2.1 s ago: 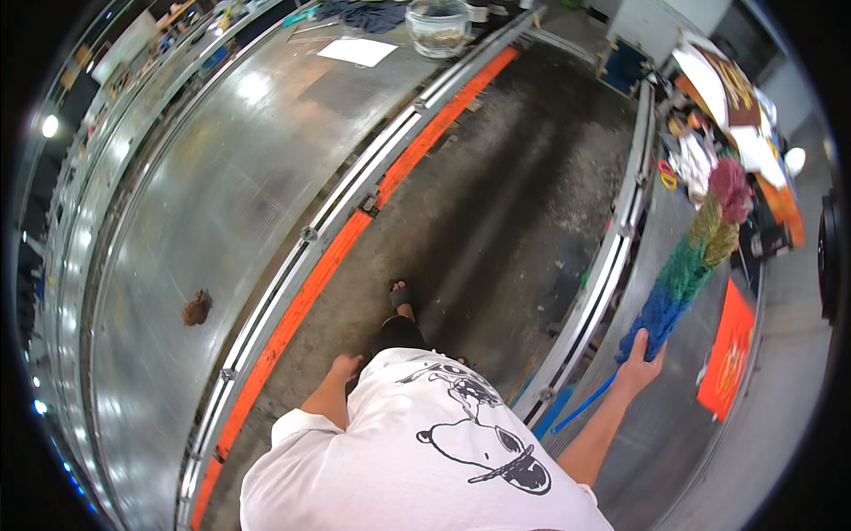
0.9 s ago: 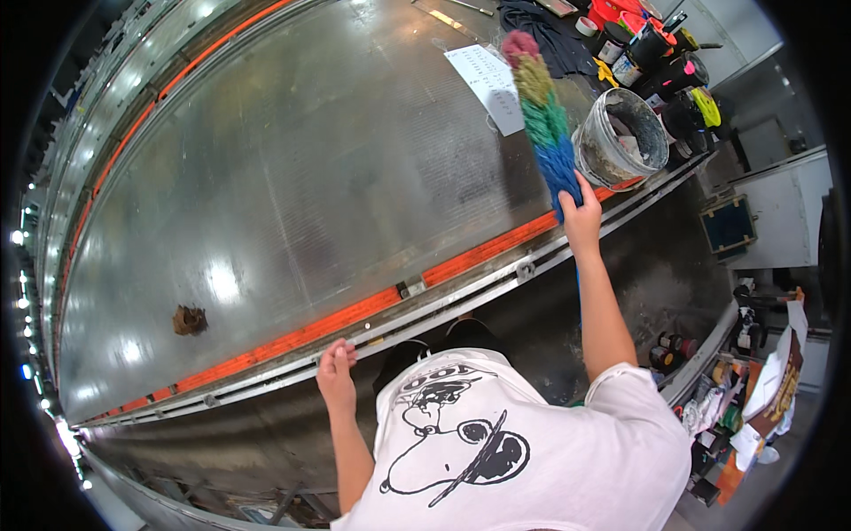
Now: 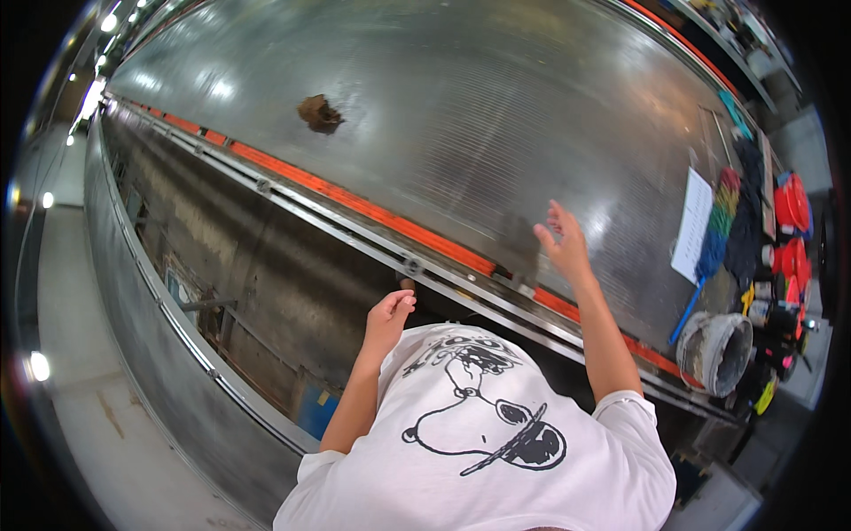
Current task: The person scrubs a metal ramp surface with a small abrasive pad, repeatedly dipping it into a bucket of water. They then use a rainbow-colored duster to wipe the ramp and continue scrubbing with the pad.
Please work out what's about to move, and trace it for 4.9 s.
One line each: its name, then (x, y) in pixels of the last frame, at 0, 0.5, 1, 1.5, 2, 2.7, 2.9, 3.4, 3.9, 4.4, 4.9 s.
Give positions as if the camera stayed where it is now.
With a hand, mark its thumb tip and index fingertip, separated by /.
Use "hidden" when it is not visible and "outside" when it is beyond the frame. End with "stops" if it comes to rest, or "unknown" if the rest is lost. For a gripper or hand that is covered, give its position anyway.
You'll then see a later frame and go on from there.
brown abrasive scrubbing pad: (319, 114) (319, 114) (381, 89) (765, 328) (729, 328) (735, 347) (731, 355) (739, 357) (737, 302) (478, 190) (512, 100)
left hand: (409, 299)/(411, 293) (311, 277)/(320, 276) (328, 350)/(334, 356) (351, 272)/(357, 281) (419, 314)/(418, 321) (405, 370)/(405, 376) (410, 363)/(410, 371) (417, 363)/(418, 369) (374, 323)/(375, 328) (267, 212)/(281, 215) (275, 196)/(275, 215)
right hand: (537, 229)/(552, 203) (333, 142)/(328, 98) (381, 94)/(393, 85) (770, 323)/(786, 328) (719, 332)/(731, 326) (732, 358)/(738, 343) (728, 364)/(734, 349) (738, 356)/(739, 347) (746, 300)/(755, 279) (471, 202)/(481, 179) (506, 108)/(512, 96)

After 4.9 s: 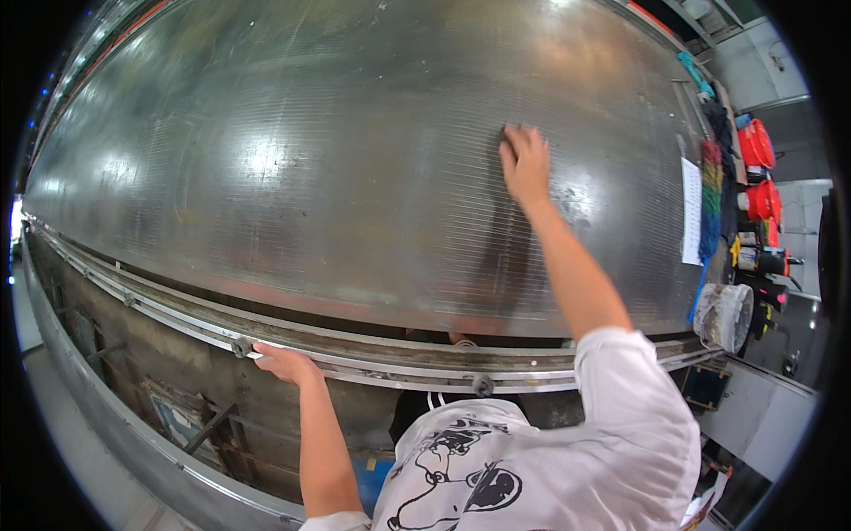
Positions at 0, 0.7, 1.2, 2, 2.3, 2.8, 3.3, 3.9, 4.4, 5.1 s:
brown abrasive scrubbing pad: (515, 139) (536, 211) (431, 231) (551, 137) (404, 198) (528, 95) (545, 240) (329, 75) (244, 126) (312, 75)
left hand: (254, 345)/(259, 354) (252, 346)/(257, 359) (249, 346)/(253, 364) (259, 344)/(261, 362) (252, 338)/(254, 359) (261, 339)/(262, 360) (200, 369)/(214, 361) (142, 281)/(142, 307) (143, 292)/(144, 318) (143, 289)/(143, 313)
right hand: (502, 146)/(507, 129) (526, 222)/(527, 208) (426, 252)/(417, 240) (541, 145)/(542, 135) (403, 208)/(402, 201) (522, 88)/(525, 85) (547, 237)/(553, 223) (318, 74)/(328, 68) (237, 133)/(242, 124) (300, 72)/(313, 69)

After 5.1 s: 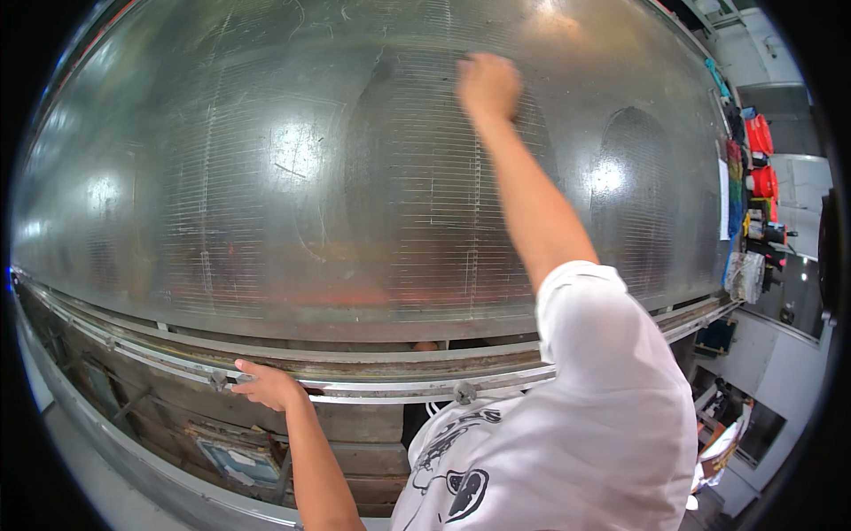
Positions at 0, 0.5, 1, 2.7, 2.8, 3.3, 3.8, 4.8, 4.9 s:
brown abrasive scrubbing pad: (476, 69) (521, 71) (465, 169) (144, 219) (223, 123) (191, 280) (192, 302) (125, 131) (113, 212)
left hand: (238, 365)/(236, 390) (241, 367)/(240, 394) (238, 375)/(235, 396) (123, 345)/(135, 374) (126, 346)/(139, 376) (124, 341)/(137, 370) (122, 343)/(137, 362) (77, 320)/(85, 344) (76, 323)/(86, 348)
right hand: (463, 63)/(472, 61) (512, 67)/(515, 62) (457, 180)/(455, 169) (145, 235)/(148, 226) (215, 141)/(221, 131) (197, 273)/(189, 268) (197, 303)/(193, 294) (121, 138)/(127, 133) (114, 216)/(117, 210)

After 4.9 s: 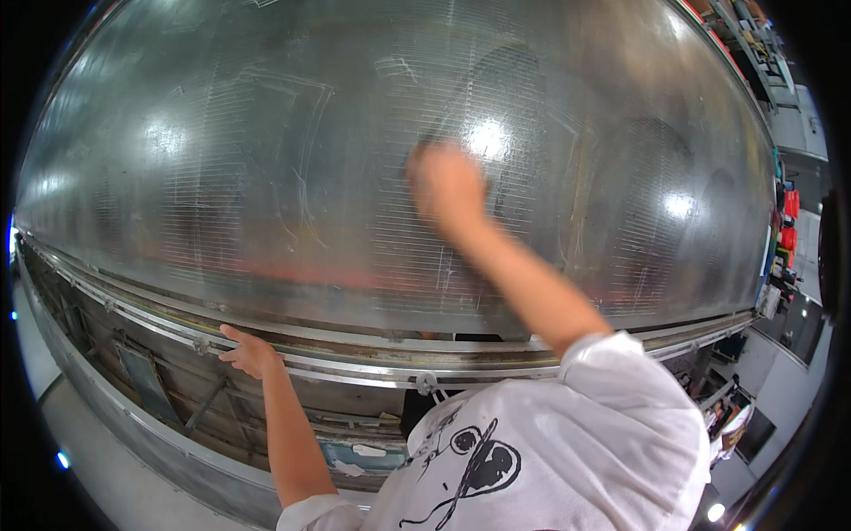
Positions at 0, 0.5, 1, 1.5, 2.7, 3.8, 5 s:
brown abrasive scrubbing pad: (428, 159) (421, 25) (527, 68) (544, 164) (256, 200) (251, 142) (176, 150)
left hand: (220, 326)/(222, 359) (226, 318)/(225, 351) (224, 319)/(224, 353) (226, 324)/(227, 355) (136, 314)/(152, 310) (131, 301)/(146, 317) (133, 301)/(149, 319)
right hand: (434, 167)/(438, 160) (394, 37)/(404, 35) (504, 69)/(510, 66) (528, 167)/(531, 157) (255, 200)/(257, 192) (244, 152)/(252, 140) (173, 152)/(178, 144)

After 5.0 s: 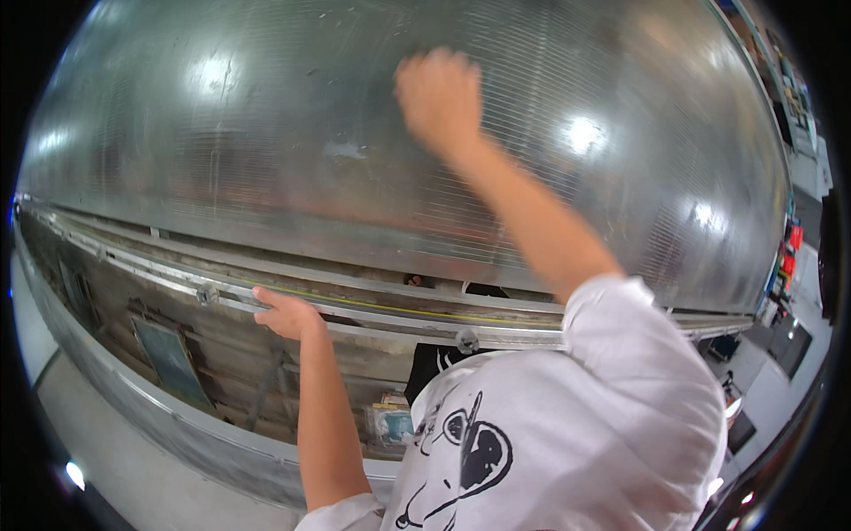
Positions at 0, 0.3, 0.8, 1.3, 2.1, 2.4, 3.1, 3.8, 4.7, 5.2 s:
brown abrasive scrubbing pad: (423, 77) (516, 170) (475, 222) (353, 204) (471, 19) (516, 143) (333, 9) (278, 80) outside (290, 28)
left hand: (252, 291)/(265, 311) (252, 289)/(263, 308) (252, 286)/(262, 305) (253, 281)/(262, 302) (261, 292)/(270, 307) (285, 296)/(287, 296) (119, 243)/(129, 271) (119, 245)/(129, 270) (121, 236)/(126, 266) (125, 238)/(128, 268)
right hand: (418, 78)/(423, 70) (505, 188)/(502, 173) (475, 240)/(470, 230) (357, 223)/(358, 207) (455, 7)/(465, 3) (531, 119)/(540, 116) outside (277, 50)/(286, 33) outside (277, 17)/(293, 2)

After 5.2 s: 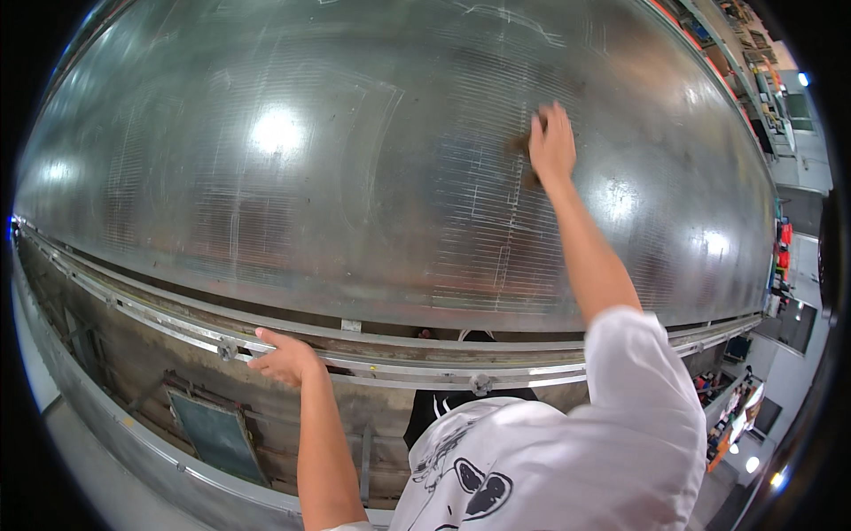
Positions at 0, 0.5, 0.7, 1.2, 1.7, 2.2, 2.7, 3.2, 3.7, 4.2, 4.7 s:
brown abrasive scrubbing pad: (536, 141) (569, 187) (526, 89) (536, 160) (454, 218) (302, 200) (310, 233) (339, 81) (327, 60) (241, 158) (213, 248)
left hand: (257, 331)/(250, 365) (255, 335)/(252, 366) (255, 333)/(252, 365) (253, 336)/(251, 367) (214, 362)/(235, 350) (131, 300)/(144, 326) (131, 296)/(143, 323) stops
right hand: (526, 126)/(533, 115) (564, 181)/(567, 171) (524, 78)/(533, 75) (548, 161)/(548, 147) (462, 219)/(479, 200) (307, 171)/(293, 155) (297, 230)/(304, 203) (323, 76)/(336, 64) (303, 59)/(314, 50) (240, 159)/(234, 143) (212, 251)/(202, 232)

